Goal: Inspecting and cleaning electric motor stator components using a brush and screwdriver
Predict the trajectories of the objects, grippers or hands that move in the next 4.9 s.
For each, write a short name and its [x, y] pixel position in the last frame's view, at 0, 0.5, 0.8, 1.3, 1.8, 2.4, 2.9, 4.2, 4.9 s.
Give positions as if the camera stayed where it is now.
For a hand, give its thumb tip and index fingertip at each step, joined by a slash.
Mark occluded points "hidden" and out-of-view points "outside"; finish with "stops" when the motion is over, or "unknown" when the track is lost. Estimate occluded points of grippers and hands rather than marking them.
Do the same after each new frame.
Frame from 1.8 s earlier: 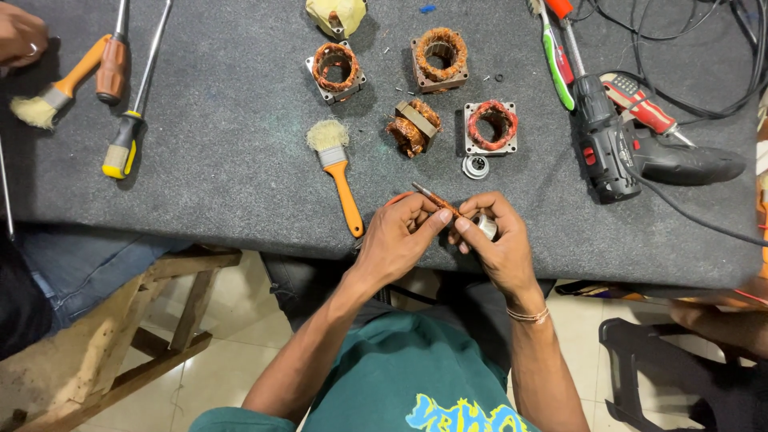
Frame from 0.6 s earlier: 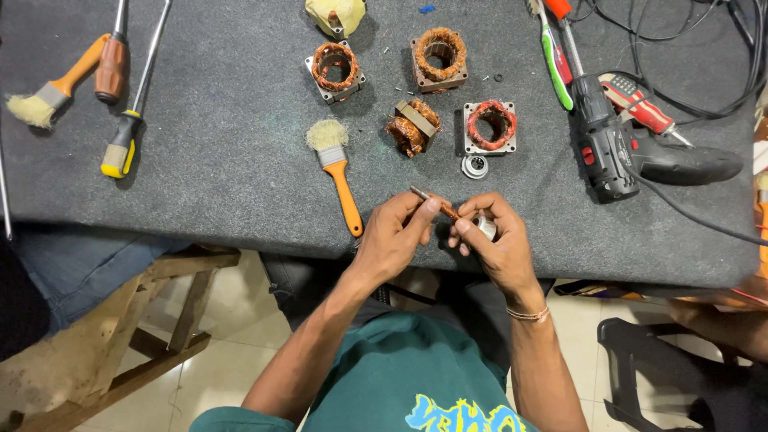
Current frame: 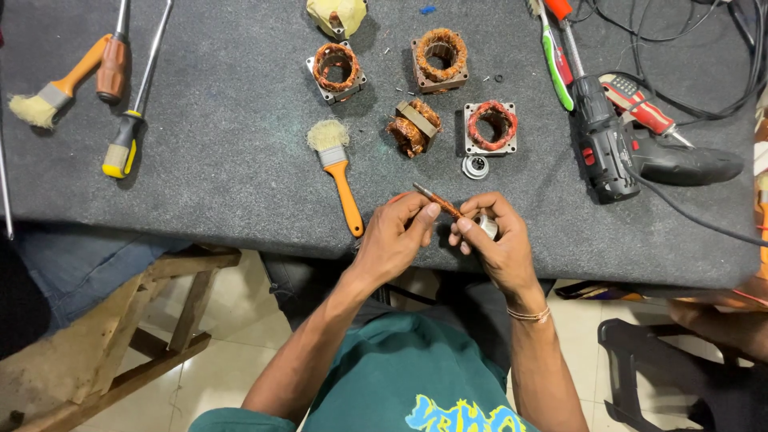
left hand: [435, 205]/[445, 215] [439, 216]/[443, 216] [434, 213]/[439, 217] [433, 206]/[439, 205] [446, 224]/[448, 220] [440, 223]/[444, 217] [452, 221]/[450, 216] [403, 178]/[405, 183] [367, 164]/[371, 176]
right hand: [462, 220]/[464, 210] [462, 221]/[464, 210] [462, 221]/[463, 209] [469, 219]/[468, 208] [481, 219]/[476, 210] [472, 219]/[469, 211] [468, 217]/[466, 206] [457, 230]/[456, 219] [467, 226]/[466, 216]

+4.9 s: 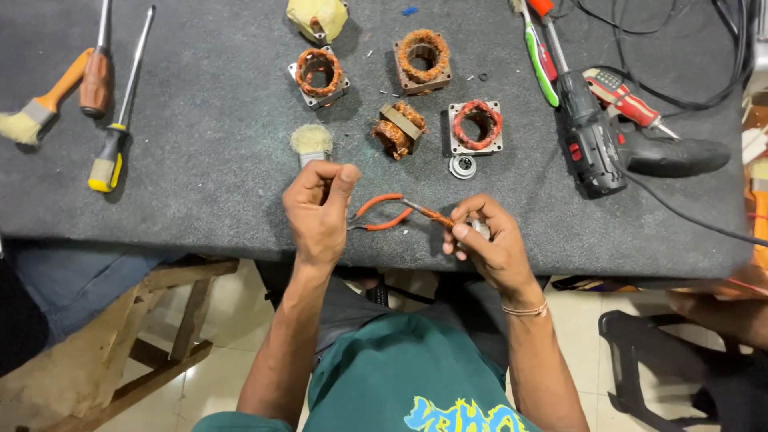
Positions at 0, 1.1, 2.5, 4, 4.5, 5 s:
motor rotor with copper wire wound on its shaft: [449, 223] [440, 243] [466, 224] [443, 222] [423, 218] [428, 221]
left hand: [351, 168]/[356, 181] [315, 156]/[319, 169] [463, 242]/[467, 255] [402, 205]/[400, 233] [427, 236]/[424, 250] [421, 248]/[415, 256]
right hand: [455, 227]/[454, 217] [441, 247]/[434, 233] [479, 225]/[471, 214] [442, 234]/[439, 206] [422, 236]/[420, 202] [424, 234]/[428, 205]

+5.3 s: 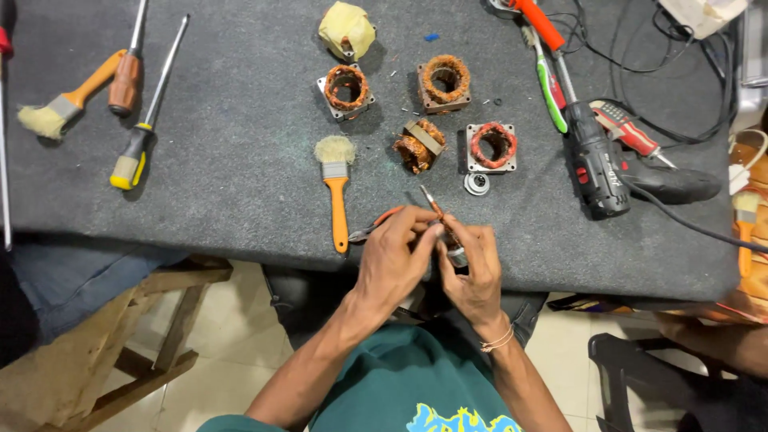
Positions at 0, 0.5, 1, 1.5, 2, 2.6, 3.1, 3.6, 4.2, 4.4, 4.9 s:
motor rotor with copper wire wound on its shaft: [446, 228] [445, 226] [450, 223] [458, 224] [477, 219] [467, 221] [463, 222] [459, 226] [462, 231] [460, 226] [459, 222]
left hand: [443, 230]/[438, 218] [429, 215]/[425, 215] [439, 213]/[433, 213] [437, 210]/[434, 210] [437, 209]/[437, 207] [447, 207]/[449, 199] [448, 213]/[440, 212] [439, 224]/[439, 224] [443, 222]/[449, 215] [445, 219]/[446, 214] [446, 225]/[456, 186]
right hand: [440, 242]/[448, 217] [440, 239]/[447, 216] [441, 236]/[450, 213] [447, 236]/[459, 212] [466, 229]/[478, 205] [454, 230]/[467, 207] [453, 231]/[463, 209] [452, 235]/[461, 212] [458, 242]/[460, 218] [457, 238]/[454, 220] [457, 236]/[455, 213]

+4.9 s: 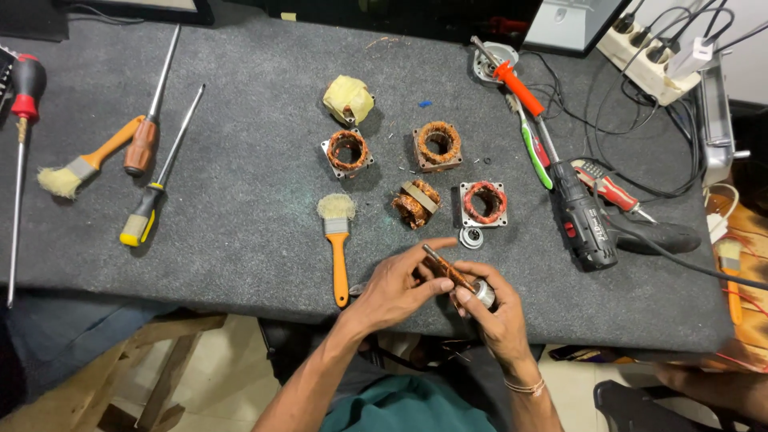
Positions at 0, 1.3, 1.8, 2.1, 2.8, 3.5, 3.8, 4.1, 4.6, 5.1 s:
motor rotor with copper wire wound on its shaft: [461, 277] [460, 279] [459, 273] [459, 273] [458, 274] [458, 275] [460, 278] [461, 283] [462, 288] [453, 292]
left hand: [449, 282]/[457, 244] [439, 274]/[447, 282] [450, 292]/[454, 268] [449, 281]/[458, 255] [446, 279]/[450, 267] [446, 278]/[450, 271] [447, 272]/[448, 276] [450, 271]/[437, 284] [457, 282]/[447, 265] [439, 265]/[435, 261]
right hand: [459, 291]/[457, 268] [461, 286]/[455, 263] [461, 279]/[455, 257] [459, 280]/[454, 258] [456, 279]/[452, 260] [458, 279]/[454, 260] [462, 285]/[456, 264] [460, 292]/[454, 271] [458, 297]/[453, 275] [447, 300]/[445, 276]

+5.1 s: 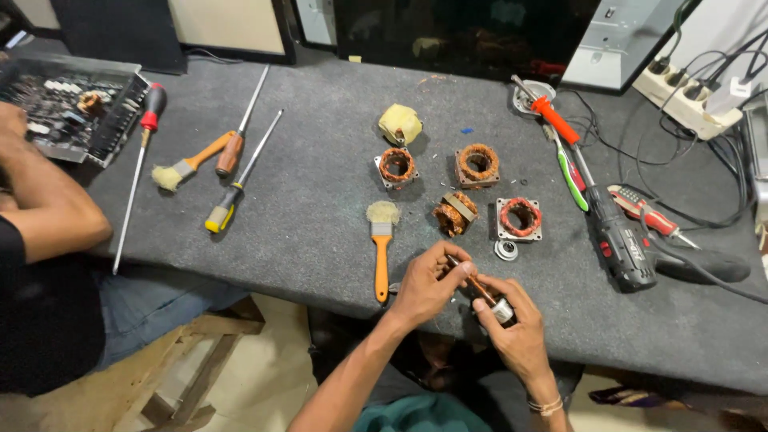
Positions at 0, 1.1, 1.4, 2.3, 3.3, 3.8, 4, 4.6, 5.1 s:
motor rotor with copper wire wound on its shaft: [484, 293] [485, 251] [486, 249] [530, 177] [528, 170] [527, 169] [522, 170] [515, 172] [515, 173]
copper-wound stator with bare laminated core: [456, 214] [456, 214] [452, 185] [472, 200] stops
left hand: [472, 266]/[468, 263] [491, 244]/[494, 234] [494, 205]/[488, 202] [500, 159]/[506, 158] [423, 116]/[436, 120] [494, 165]/[494, 146] [504, 170]/[504, 164] stops
right hand: [477, 301]/[477, 279] [482, 258]/[486, 260] [476, 252]/[481, 247] [503, 180]/[506, 164] [522, 169]/[517, 160] [514, 170]/[520, 155] [511, 171]/[516, 156] [506, 174]/[509, 162] [502, 175]/[504, 162]

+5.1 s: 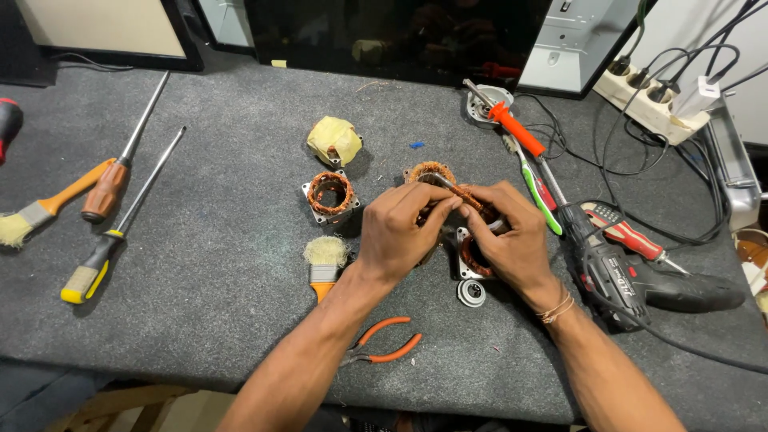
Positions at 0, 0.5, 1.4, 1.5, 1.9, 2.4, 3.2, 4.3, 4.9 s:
left hand: [456, 198]/[454, 198] [456, 199]/[455, 200] [456, 202]/[452, 200] [455, 206]/[451, 206] [438, 198]/[438, 204] [455, 203]/[459, 194] [444, 198]/[451, 196] [448, 208]/[452, 195] [446, 204]/[451, 201]
right hand: [459, 206]/[460, 188] [455, 209]/[456, 189] [463, 206]/[457, 189] [462, 206]/[459, 187] [468, 203]/[457, 185] [466, 211]/[463, 185] [463, 218]/[460, 196] [473, 215]/[469, 199] [471, 213]/[468, 201]

